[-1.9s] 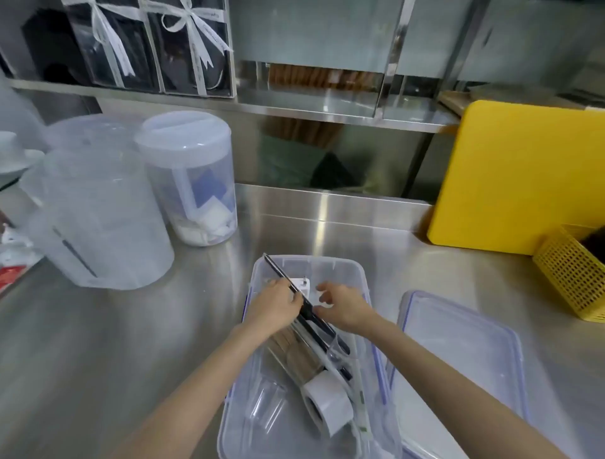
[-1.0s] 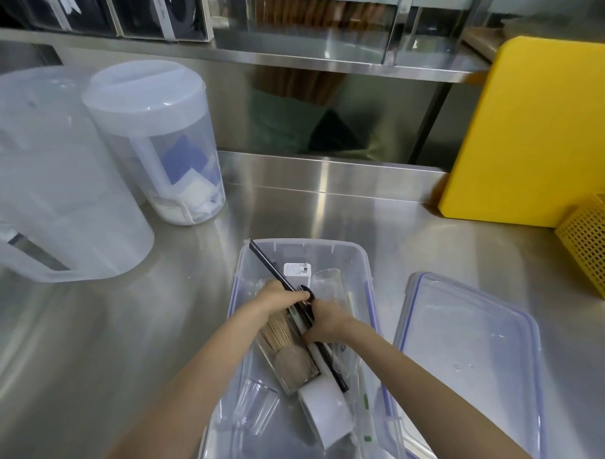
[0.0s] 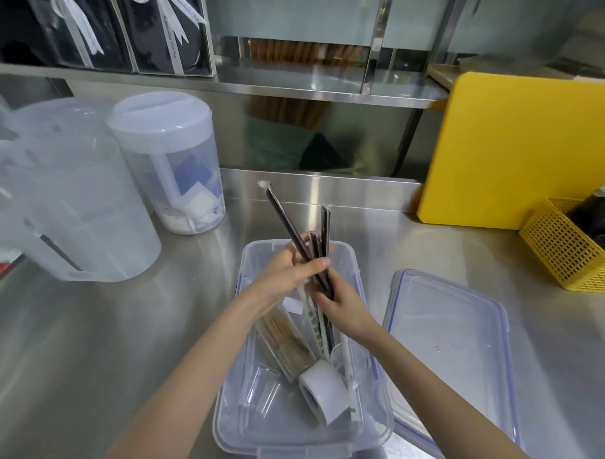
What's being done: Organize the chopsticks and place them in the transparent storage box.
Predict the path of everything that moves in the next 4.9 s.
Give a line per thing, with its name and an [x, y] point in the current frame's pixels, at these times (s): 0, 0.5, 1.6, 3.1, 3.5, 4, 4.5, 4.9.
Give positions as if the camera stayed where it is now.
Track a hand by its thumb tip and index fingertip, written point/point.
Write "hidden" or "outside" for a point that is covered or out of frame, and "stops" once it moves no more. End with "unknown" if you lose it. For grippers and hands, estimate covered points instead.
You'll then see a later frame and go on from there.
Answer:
bundle of wrapped black chopsticks: [319, 270] [324, 288] [316, 259] [284, 243] [253, 284] [252, 296] [257, 307] [254, 309]
white paper-wrapped chopsticks: [350, 374] [350, 374] [350, 374] [350, 374] [350, 374] [340, 372] [335, 395] [340, 402]
left hand: [326, 264]/[326, 241] [335, 287]/[336, 264] [339, 240]/[342, 226] [304, 239]/[304, 248] [263, 246]/[263, 269] [262, 260]/[263, 282] [268, 271]/[268, 291] [264, 273]/[264, 290]
right hand: [313, 287]/[307, 280] [314, 309]/[312, 290] [296, 274]/[296, 238] [274, 287]/[284, 293] [321, 286]/[322, 303] [325, 325]/[327, 321] [323, 335]/[325, 324] [309, 328]/[315, 321]

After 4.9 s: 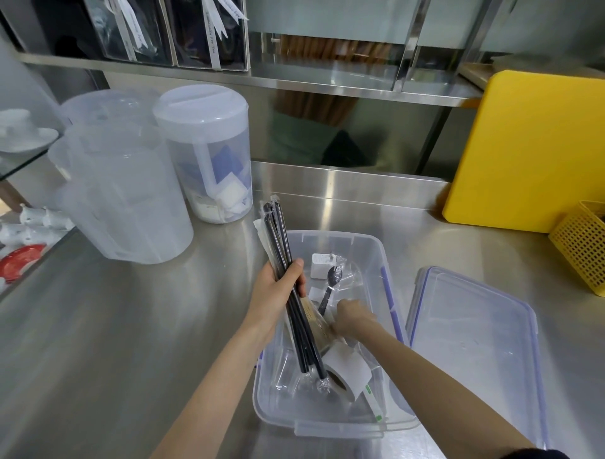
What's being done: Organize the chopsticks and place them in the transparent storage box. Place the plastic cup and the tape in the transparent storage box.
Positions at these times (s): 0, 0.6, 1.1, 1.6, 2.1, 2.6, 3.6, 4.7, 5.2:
bundle of wrapped black chopsticks: [292, 293] [312, 295] [318, 307] [349, 348] [354, 347] [430, 335] [373, 341] [371, 334] [374, 355]
white paper-wrapped chopsticks: [367, 390] [359, 271] [325, 277] [359, 328] [366, 318] [444, 311] hidden hidden hidden
small clear plastic cup: [348, 276] [348, 276] [348, 276] [348, 276] [348, 276] [348, 276] [348, 276] [348, 276] [344, 264]
small clear plastic cup: hidden hidden hidden hidden hidden hidden [334, 348] [337, 338] [335, 316]
left hand: [302, 260]/[303, 276] [322, 261]/[329, 262] [324, 262]/[330, 263] [358, 318]/[356, 322] [367, 353]/[370, 335] [377, 345]/[379, 320] [342, 357]/[346, 338] [347, 345]/[349, 319] [347, 332]/[332, 296]
right hand: [336, 318]/[341, 312] [350, 244]/[357, 245] [309, 241]/[314, 237] [321, 281]/[320, 262] [333, 313]/[348, 317] [399, 282]/[421, 298] [365, 299]/[370, 288] [348, 271]/[349, 252] [351, 256]/[344, 253]

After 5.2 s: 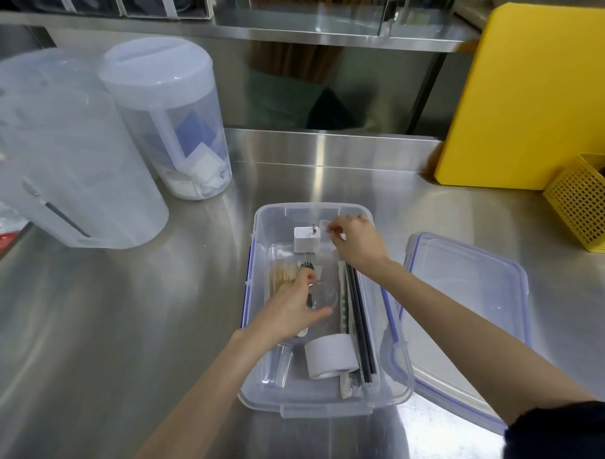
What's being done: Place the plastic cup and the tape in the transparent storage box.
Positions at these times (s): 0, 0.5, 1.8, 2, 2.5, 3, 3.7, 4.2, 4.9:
small clear plastic cup: [276, 365] [276, 365] [324, 305] [326, 246] [294, 298] [339, 304] [361, 313] [342, 373] [353, 374]
small clear plastic cup: [328, 237] [313, 279] [267, 284] [287, 290] hidden hidden hidden hidden hidden
small clear plastic cup: [321, 292] [307, 293] [269, 294] [287, 298] hidden hidden hidden hidden hidden
white tape roll: [331, 356] [331, 356] [331, 356] [331, 356] [331, 356] [332, 359] [312, 309] [306, 301] [328, 317]
left hand: [334, 307]/[318, 271] [327, 308]/[305, 246] [278, 291]/[257, 246] [303, 301]/[283, 253] [312, 310]/[297, 257] [335, 349]/[323, 287] [315, 313]/[311, 273] [309, 310]/[304, 267] [329, 307]/[323, 280]
right hand: [336, 228]/[329, 225] [330, 277]/[321, 270] [333, 281]/[318, 280] [345, 242]/[328, 232] [312, 283]/[298, 268] [363, 283]/[349, 279] [373, 293]/[361, 290] [344, 345]/[327, 342] [327, 322]/[324, 286]

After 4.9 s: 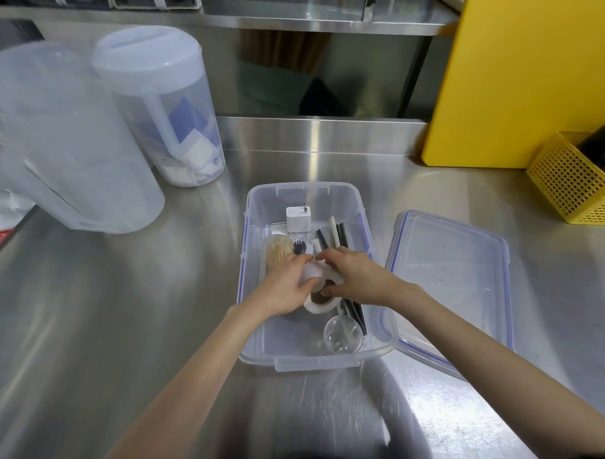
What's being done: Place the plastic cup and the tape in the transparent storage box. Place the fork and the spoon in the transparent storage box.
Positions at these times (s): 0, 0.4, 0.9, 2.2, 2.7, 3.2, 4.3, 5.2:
white tape roll: [320, 288] [320, 303] [326, 301] stops
black plastic fork: [300, 249] [300, 249] [300, 249] [300, 249] [300, 249] [292, 248] [289, 246] [336, 270]
white plastic spoon: [293, 294] [293, 294] [293, 294] [293, 294] [293, 294] [294, 279] [302, 280] [352, 298]
clear toothpick container: [278, 252] [278, 252] [278, 252] [269, 303] [276, 326] [278, 315] [287, 322] [290, 317]
left hand: [319, 276]/[313, 254] [320, 281]/[313, 275] [312, 278]/[315, 269] [285, 283]/[277, 260] [292, 299]/[281, 271] [285, 280]/[273, 277] [295, 275]/[291, 274] [321, 288]/[319, 276]
right hand: [318, 290]/[315, 258] [325, 281]/[320, 282] [330, 283]/[333, 279] [279, 282]/[286, 272] [284, 296]/[286, 284] [292, 262]/[304, 263] [301, 263]/[304, 256] [340, 269]/[343, 258]

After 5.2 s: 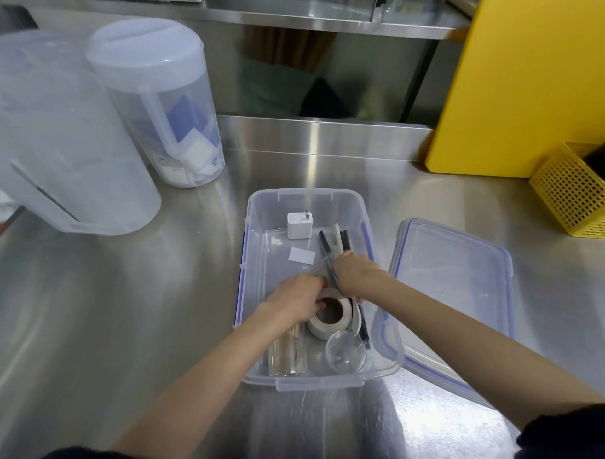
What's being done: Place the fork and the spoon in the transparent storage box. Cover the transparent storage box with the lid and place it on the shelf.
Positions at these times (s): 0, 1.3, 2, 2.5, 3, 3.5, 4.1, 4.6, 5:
white plastic spoon: [355, 312] [365, 301] stops
small white charger block: [300, 225] [299, 239] [294, 276] [292, 279] stops
clear lid with blue rim: [449, 303] [449, 303] [449, 303] [449, 303] [449, 303] [447, 308] [476, 287] [406, 251] [330, 271]
left hand: [322, 299]/[320, 286] [287, 238]/[292, 229] [282, 276]/[287, 263] [331, 246]/[329, 236] [453, 278]/[435, 268] [440, 306]/[401, 275] [444, 261]/[418, 250] [347, 243]/[351, 225] [283, 280]/[285, 267]
right hand: [342, 281]/[345, 269] [303, 243]/[300, 238] [301, 283]/[295, 270] [348, 243]/[339, 229] [479, 282]/[479, 263] [488, 321]/[503, 308] [528, 298]/[528, 286] [467, 263]/[461, 242] [396, 273]/[384, 253]

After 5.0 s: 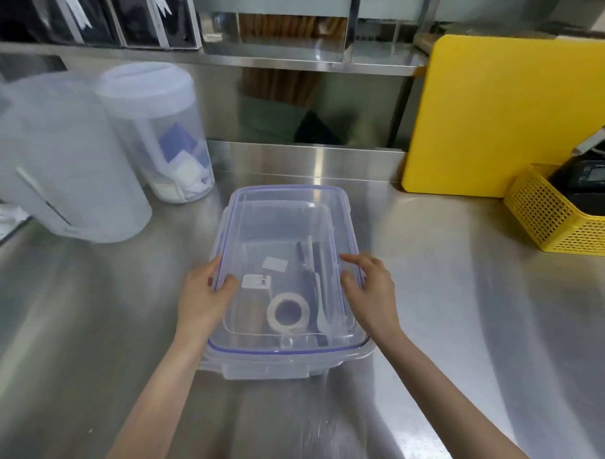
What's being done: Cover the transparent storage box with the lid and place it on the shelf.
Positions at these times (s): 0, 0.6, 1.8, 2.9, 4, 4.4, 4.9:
clear lid with blue rim: [286, 270] [272, 280] [305, 268] [303, 268] [304, 267] [281, 226] [253, 53]
transparent storage box: [284, 289] [284, 289] [284, 289] [284, 289] [302, 279] [277, 245] [252, 90]
left hand: [237, 273]/[242, 264] [213, 286]/[212, 265] [251, 273]/[243, 256] [253, 270]/[241, 268] [252, 307]/[255, 297] [219, 255]/[229, 246] [182, 77]/[196, 88]
right hand: [345, 271]/[337, 254] [326, 282]/[318, 263] [356, 268]/[373, 267] [361, 263]/[365, 254] [350, 308]/[352, 300] [328, 265]/[330, 259] [308, 88]/[319, 92]

